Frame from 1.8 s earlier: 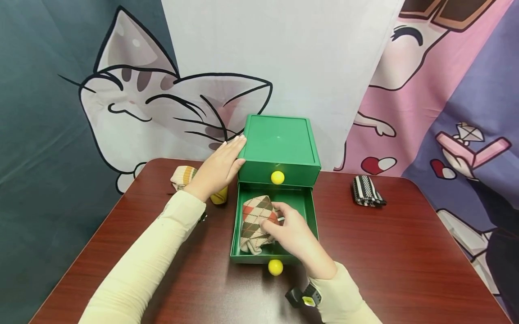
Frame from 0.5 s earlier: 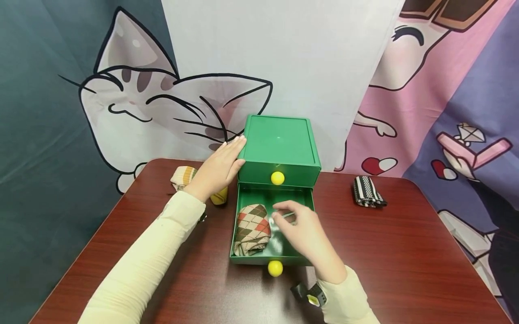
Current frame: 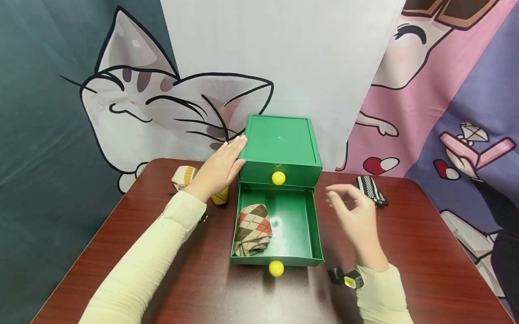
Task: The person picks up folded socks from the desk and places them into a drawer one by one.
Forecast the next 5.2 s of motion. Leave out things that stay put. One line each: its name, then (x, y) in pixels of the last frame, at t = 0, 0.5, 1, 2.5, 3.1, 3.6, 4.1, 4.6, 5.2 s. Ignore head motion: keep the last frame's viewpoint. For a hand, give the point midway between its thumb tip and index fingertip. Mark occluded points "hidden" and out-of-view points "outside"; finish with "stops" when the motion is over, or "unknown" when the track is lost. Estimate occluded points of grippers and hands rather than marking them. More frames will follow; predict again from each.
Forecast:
black and white striped socks: (371, 190) (371, 190) (366, 191) (366, 191) (362, 187) (354, 186) (342, 195) (313, 206) (292, 214)
right hand: (329, 191) (372, 182) (374, 189) (365, 199) (363, 190) (357, 189) (346, 199) (318, 209) (295, 217)

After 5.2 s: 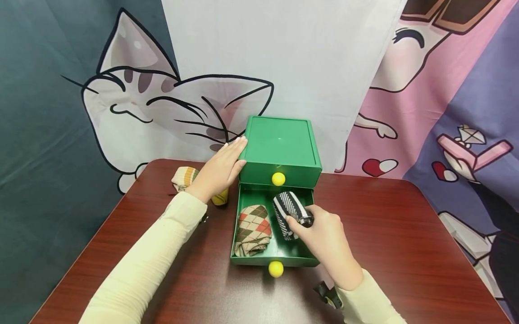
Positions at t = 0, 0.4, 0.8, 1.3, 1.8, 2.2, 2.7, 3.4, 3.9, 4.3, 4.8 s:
black and white striped socks: (292, 214) (285, 224) (286, 230) (288, 229) (288, 229) (288, 229) (288, 229) (288, 229) (288, 229) hidden hidden
green drawer with yellow knob: (276, 259) (276, 259) (276, 259) (276, 259) (276, 259) (277, 260) (276, 254) (276, 220) (276, 204) (276, 195) (275, 195)
right hand: (295, 218) (288, 231) (296, 224) (292, 247) (279, 285) (273, 287) (271, 277) (273, 240) (271, 220) (272, 209) (274, 206)

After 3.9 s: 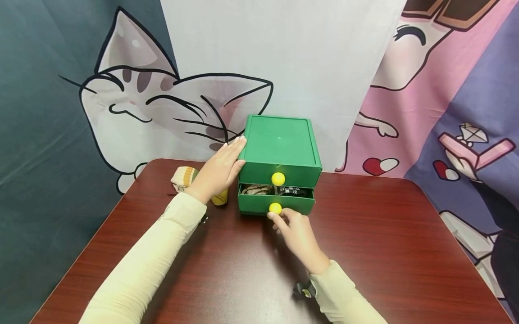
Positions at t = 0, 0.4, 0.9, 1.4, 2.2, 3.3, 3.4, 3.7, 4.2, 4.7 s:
right hand: (271, 220) (271, 209) (274, 206) (307, 188) (313, 161) (313, 155) stops

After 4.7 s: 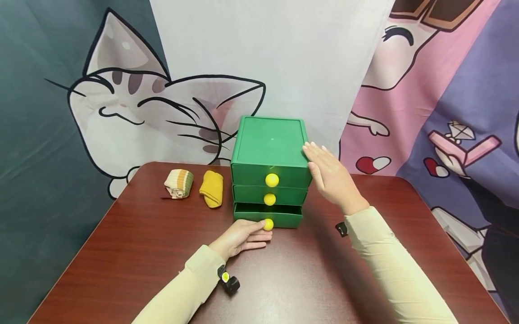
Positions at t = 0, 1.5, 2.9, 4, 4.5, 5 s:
green drawer with yellow knob: (268, 219) (266, 264) stops
yellow socks: (212, 189) (212, 189) (212, 189) (216, 189) (218, 190) (223, 196)
left hand: (267, 227) (265, 278) (204, 181) (207, 189) (208, 190) (208, 197)

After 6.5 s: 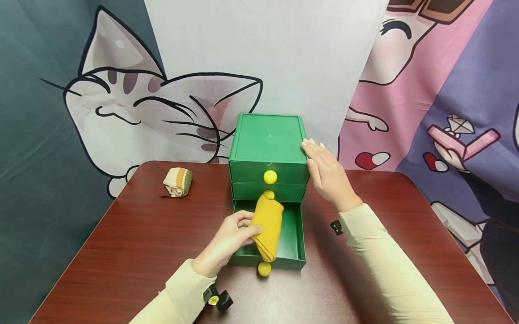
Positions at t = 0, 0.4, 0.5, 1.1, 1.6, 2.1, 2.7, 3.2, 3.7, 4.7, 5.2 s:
yellow socks: (268, 228) (280, 231) (281, 231) (285, 228) (289, 234) stops
left hand: (259, 225) (272, 230) (274, 231) (277, 224) (280, 229) (278, 230) (264, 214) (207, 179) (167, 175) (166, 184) (172, 185)

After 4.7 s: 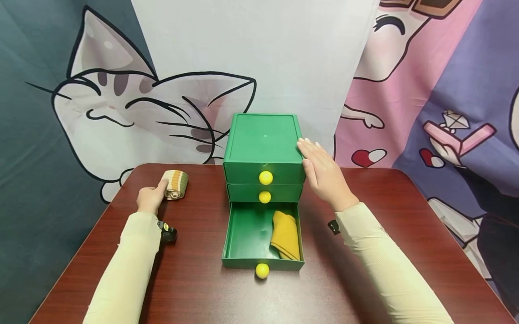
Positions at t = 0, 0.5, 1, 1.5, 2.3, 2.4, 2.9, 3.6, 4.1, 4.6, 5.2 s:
cream socks with orange and green stripes: (174, 184) (176, 185) (177, 187) (181, 190) (192, 191) (194, 189) (201, 193) (230, 210) (245, 222) (253, 226) (256, 232)
left hand: (160, 186) (167, 188) (168, 189) (171, 190) (182, 190) (182, 189) (188, 194) (216, 209) (234, 221) (244, 225) (246, 230)

